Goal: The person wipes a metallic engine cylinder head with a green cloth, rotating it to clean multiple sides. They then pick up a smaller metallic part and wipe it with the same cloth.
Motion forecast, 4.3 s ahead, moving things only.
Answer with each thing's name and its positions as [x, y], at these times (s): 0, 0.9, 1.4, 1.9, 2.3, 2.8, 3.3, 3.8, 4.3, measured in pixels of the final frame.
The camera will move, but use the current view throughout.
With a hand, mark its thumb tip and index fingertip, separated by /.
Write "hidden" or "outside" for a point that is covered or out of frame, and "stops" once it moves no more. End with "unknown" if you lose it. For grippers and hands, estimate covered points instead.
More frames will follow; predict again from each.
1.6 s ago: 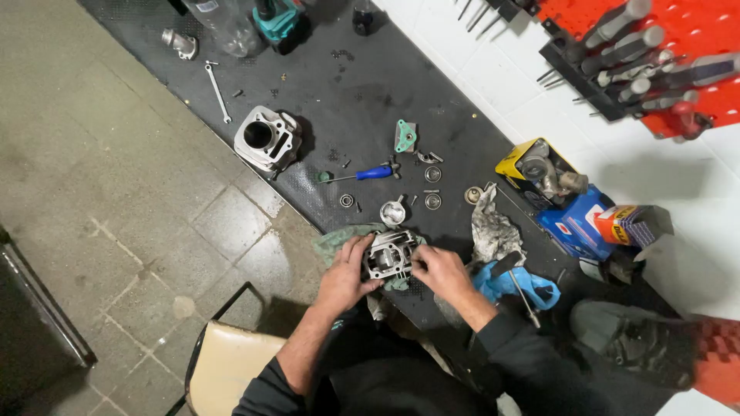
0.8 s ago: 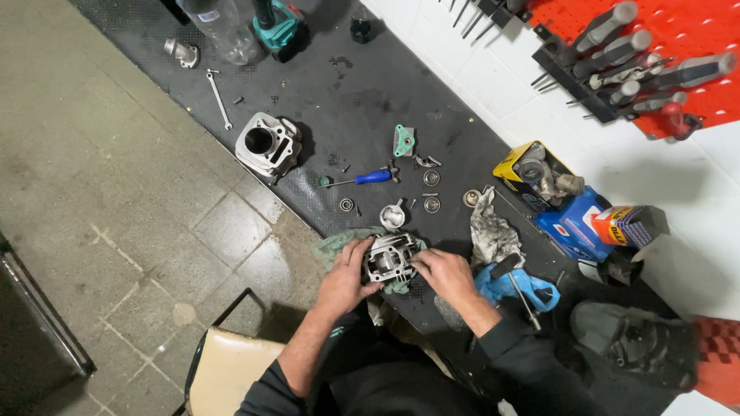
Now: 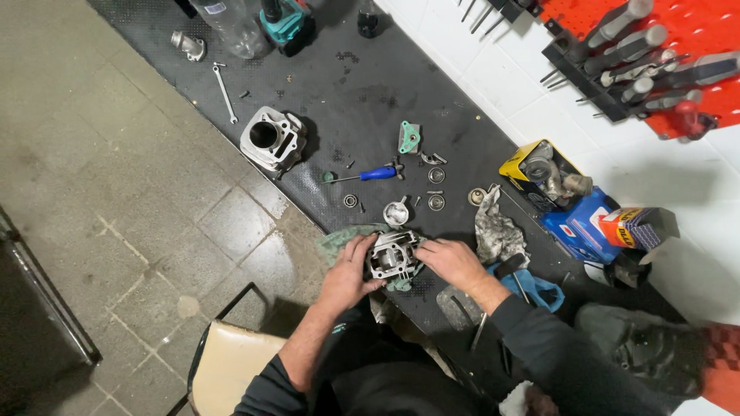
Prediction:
silver finned engine cylinder head: [393, 257] [391, 256] [391, 255] [391, 255] [392, 253] [393, 253] [392, 253] [421, 286] [456, 343]
left hand: [382, 286]/[373, 235] [381, 286]/[371, 234] [381, 285]/[371, 234] [382, 284]/[371, 232] [383, 282]/[372, 232] [384, 281]/[373, 231] [383, 278]/[378, 224] [403, 300]/[398, 247] [413, 340]/[424, 298]
right hand: [424, 262]/[418, 254] [410, 241]/[411, 243] [410, 239]/[413, 245] [414, 244]/[411, 240] [417, 242]/[417, 235] [416, 243]/[415, 231] [448, 277]/[447, 277] [479, 331]/[473, 283] [477, 390]/[490, 318]

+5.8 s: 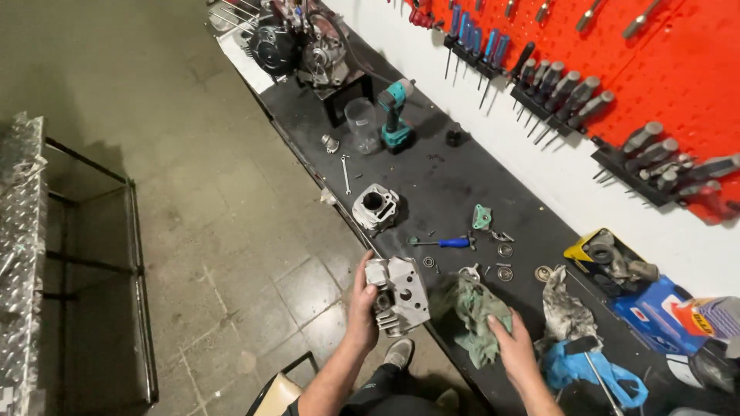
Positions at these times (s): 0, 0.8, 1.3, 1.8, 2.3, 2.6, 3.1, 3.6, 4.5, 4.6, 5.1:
silver finned engine cylinder head: [397, 294] [384, 268] [388, 254] [400, 283] [390, 307] [393, 325] [384, 333] [395, 334] [353, 320] [349, 304] [340, 277]
green cloth: [472, 314] [413, 234] [471, 289] [441, 272] [410, 272] [414, 269] [418, 305] [458, 301] [401, 287] [412, 292] [405, 333]
left hand: [369, 286]/[372, 252] [397, 279]/[373, 230] [376, 261]/[361, 212] [411, 316]/[377, 235] [406, 328]/[383, 251] [410, 345]/[387, 258] [381, 378]/[380, 268] [365, 378]/[365, 266] [299, 326]/[340, 237] [305, 310]/[343, 227] [277, 271]/[328, 215]
right hand: [485, 316]/[488, 305] [409, 260]/[414, 235] [487, 283]/[495, 267] [445, 290]/[450, 269] [442, 320]/[425, 289] [431, 302]/[420, 265] [436, 344]/[440, 300] [471, 320]/[464, 285] [404, 312]/[409, 280] [429, 327]/[430, 293] [408, 349]/[409, 328]

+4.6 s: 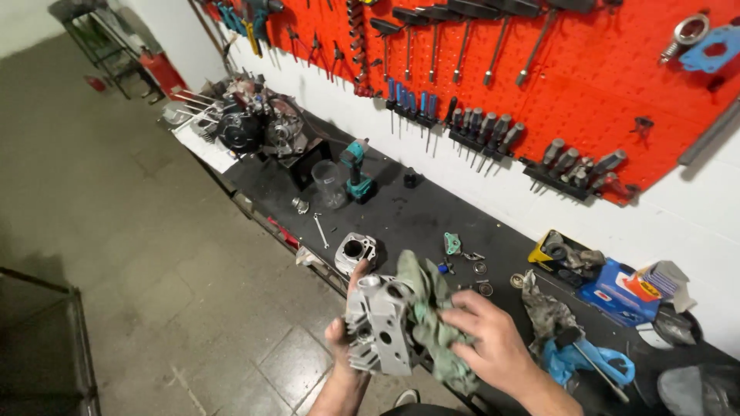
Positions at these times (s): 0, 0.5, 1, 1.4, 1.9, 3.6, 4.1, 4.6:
silver finned engine cylinder head: [379, 325] [368, 304] [364, 306] [359, 292] [377, 283] [410, 328] [460, 355] [482, 317]
green cloth: [432, 318] [431, 360] [425, 346] [409, 292] [440, 295] hidden hidden hidden
left hand: [344, 329]/[365, 260] [314, 299]/[351, 252] [308, 292]/[350, 247] [318, 285]/[358, 259] [328, 283]/[364, 257] [347, 320]/[391, 265] [403, 369]/[445, 260] [433, 307]/[475, 290]
right hand: [454, 344]/[449, 312] [437, 369]/[435, 350] [446, 357]/[438, 331] [407, 333]/[400, 297] [437, 325]/[437, 287] unknown

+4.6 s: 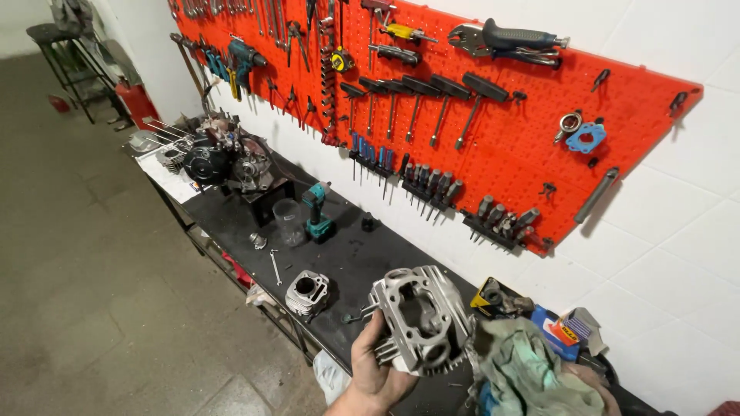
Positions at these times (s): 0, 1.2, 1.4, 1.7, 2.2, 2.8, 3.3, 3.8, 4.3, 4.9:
silver finned engine cylinder head: [419, 319] [411, 314] [412, 316] [404, 320] [394, 315] [400, 311] [410, 319] [415, 325] [431, 343] [446, 361]
green cloth: hidden [456, 371] [453, 375] [466, 292] [431, 371] [447, 360] [485, 336] [455, 364] [487, 348] [482, 318]
left hand: [377, 311]/[413, 296] [401, 326]/[366, 289] [399, 323]/[366, 284] [388, 315]/[371, 287] [381, 315]/[351, 282] [385, 310]/[366, 282] [408, 348]/[379, 283] [408, 352]/[411, 302] [423, 369]/[420, 294] [444, 378]/[456, 311]

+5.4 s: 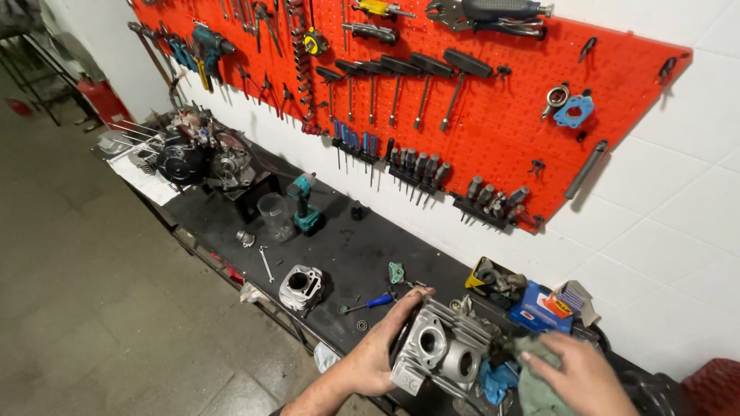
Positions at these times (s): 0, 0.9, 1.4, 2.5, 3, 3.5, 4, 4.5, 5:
silver finned engine cylinder head: [441, 350] [448, 400] [448, 404] [427, 415] [425, 380] [417, 364] [413, 338] [426, 351] [433, 344]
green cloth: [538, 376] outside [513, 411] outside [489, 395] [480, 386] [473, 378] [466, 370] [477, 364]
left hand: [428, 378]/[422, 294] outside/[442, 326] outside/[441, 334] outside/[437, 366] [406, 410]/[423, 321] [413, 388]/[408, 305] [400, 364]/[397, 298] [416, 376]/[389, 305] [431, 374]/[407, 283]
right hand: [529, 359]/[541, 341] [468, 372]/[462, 356] [468, 353]/[460, 339] [437, 381]/[437, 374] [470, 351]/[466, 330] [437, 382]/[438, 362] [440, 409]/[445, 396] [431, 396]/[451, 308] [445, 390]/[461, 316]

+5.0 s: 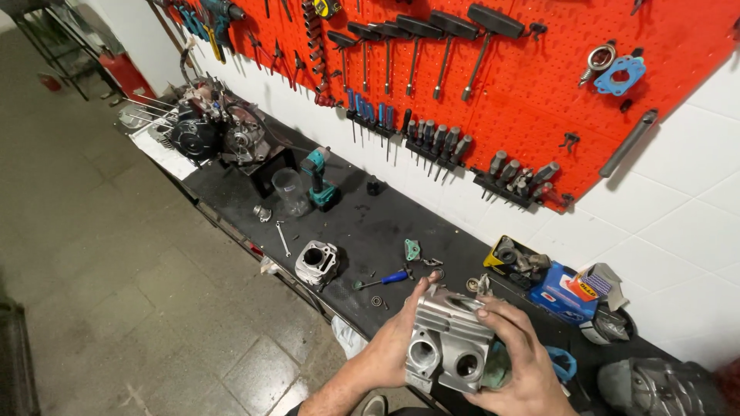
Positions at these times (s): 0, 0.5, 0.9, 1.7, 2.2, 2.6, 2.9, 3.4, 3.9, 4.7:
silver finned engine cylinder head: [449, 341] [455, 345] [457, 346] [455, 344] [454, 337] [449, 331] [457, 322] [454, 329] [455, 327] [455, 315]
left hand: [445, 371]/[422, 275] [449, 374]/[421, 281] [447, 372]/[424, 284] [449, 372]/[423, 282] [448, 367]/[421, 279] [441, 375]/[415, 272] [408, 367]/[399, 299] [411, 337]/[406, 313] [408, 328]/[405, 320] [417, 350]/[416, 338]
right hand: [460, 388]/[480, 314] [465, 387]/[483, 313] [462, 388]/[487, 321] [460, 381]/[483, 315] [464, 379]/[479, 305] [457, 373]/[479, 300] [461, 366]/[487, 295] [460, 372]/[481, 299] [459, 370]/[483, 295] [458, 358]/[488, 293]

